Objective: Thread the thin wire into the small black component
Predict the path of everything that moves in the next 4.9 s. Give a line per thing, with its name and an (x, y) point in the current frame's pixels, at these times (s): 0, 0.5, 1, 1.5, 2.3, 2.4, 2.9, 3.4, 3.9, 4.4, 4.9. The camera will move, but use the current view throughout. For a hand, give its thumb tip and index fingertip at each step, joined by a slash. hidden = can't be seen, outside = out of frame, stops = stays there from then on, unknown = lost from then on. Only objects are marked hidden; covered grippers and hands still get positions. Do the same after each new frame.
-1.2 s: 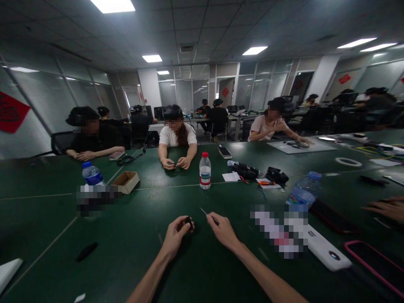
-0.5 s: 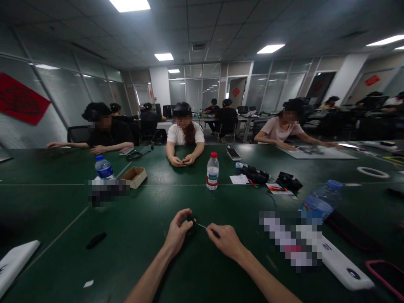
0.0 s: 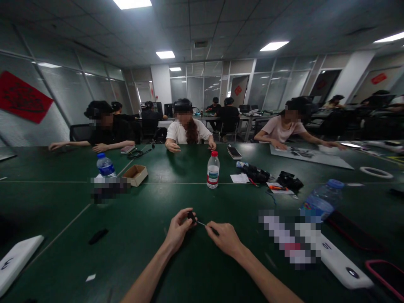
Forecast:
small black component: (192, 217) (192, 219) (194, 220) (193, 220) (193, 219) (197, 224) (192, 218) stops
thin metal wire tool: (205, 225) (204, 227) (204, 229) (204, 229) (205, 227) (211, 214) (205, 222) (205, 225) (204, 226) stops
left hand: (192, 219)/(191, 209) (193, 220)/(193, 210) (194, 220)/(195, 214) (194, 220)/(192, 216) (194, 219)/(191, 217) (197, 223)/(195, 221) (193, 218)/(190, 213) stops
right hand: (208, 227)/(207, 231) (207, 228)/(206, 232) (207, 230)/(209, 235) (207, 230)/(208, 235) (208, 226)/(207, 232) (213, 220)/(209, 226) (208, 224)/(206, 229) (208, 225)/(206, 231) (207, 227)/(206, 232) stops

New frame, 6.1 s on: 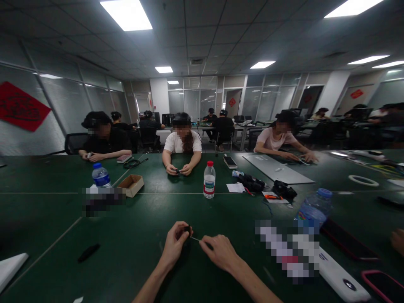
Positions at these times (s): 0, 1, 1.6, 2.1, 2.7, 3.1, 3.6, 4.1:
small black component: (188, 231) (196, 239) (187, 230) (187, 231) (188, 233) (188, 232) (188, 230) (187, 233)
thin metal wire tool: (198, 241) (213, 216) (200, 237) stops
left hand: (190, 231)/(189, 226) (197, 238)/(195, 235) (186, 229)/(186, 222) (186, 228)/(187, 222) (188, 230)/(189, 224) (189, 232)/(188, 225) (188, 228)/(188, 227) (187, 228)/(188, 230)
right hand: (201, 241)/(203, 248) (214, 221)/(210, 229) (203, 239)/(204, 244) (204, 242)/(204, 245) (204, 243)/(204, 248) (204, 242)/(204, 245) (203, 240)/(203, 243) (203, 242)/(202, 246)

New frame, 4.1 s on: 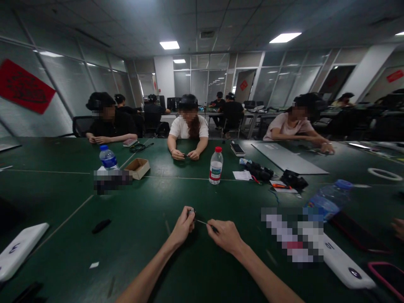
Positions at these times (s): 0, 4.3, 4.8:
right hand: (208, 225)/(207, 228) (202, 229)/(201, 235) (202, 228)/(201, 233)

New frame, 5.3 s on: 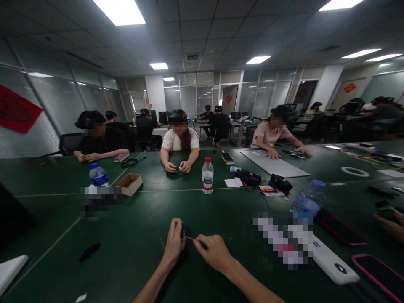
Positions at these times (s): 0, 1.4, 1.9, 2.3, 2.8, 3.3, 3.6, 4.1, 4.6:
small black component: hidden (183, 232) (184, 232) (184, 233) (181, 234) (188, 238) (184, 235) (187, 238) (188, 242)
thin metal wire tool: (193, 239) (193, 240) (192, 240) (192, 242) (190, 244) (199, 227) (197, 239) (197, 240) (197, 244)
right hand: (196, 240)/(196, 246) (199, 244)/(196, 243) (200, 247)/(191, 239) (197, 245)/(192, 247) (193, 244)/(190, 254) (200, 229)/(199, 239) (199, 239)/(201, 250) (200, 240)/(203, 249) (200, 244)/(203, 252)

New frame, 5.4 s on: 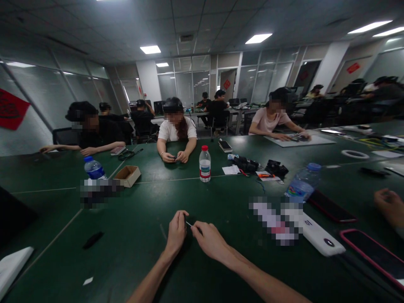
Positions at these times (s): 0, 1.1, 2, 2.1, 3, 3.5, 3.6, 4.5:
right hand: (192, 225)/(192, 236) (194, 231)/(196, 242) (197, 232)/(201, 237) (196, 231)/(200, 237) (189, 226)/(194, 235) stops

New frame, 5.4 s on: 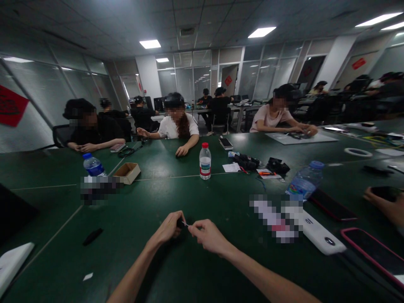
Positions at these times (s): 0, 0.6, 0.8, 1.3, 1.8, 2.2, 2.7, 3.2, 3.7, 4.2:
small black component: (181, 223) (178, 220) (178, 219) (179, 217) (183, 216) (180, 215) (177, 220) (182, 218) stops
thin metal wire tool: (187, 226) (190, 227) (191, 226) (196, 216) (197, 218) (197, 218) stops
right hand: (189, 226)/(193, 237) (192, 228)/(196, 237) (193, 228)/(197, 237) (197, 219)/(199, 227) (198, 219)/(199, 227) (199, 221)/(199, 227) (200, 225)/(200, 229) (203, 223)/(201, 224) stops

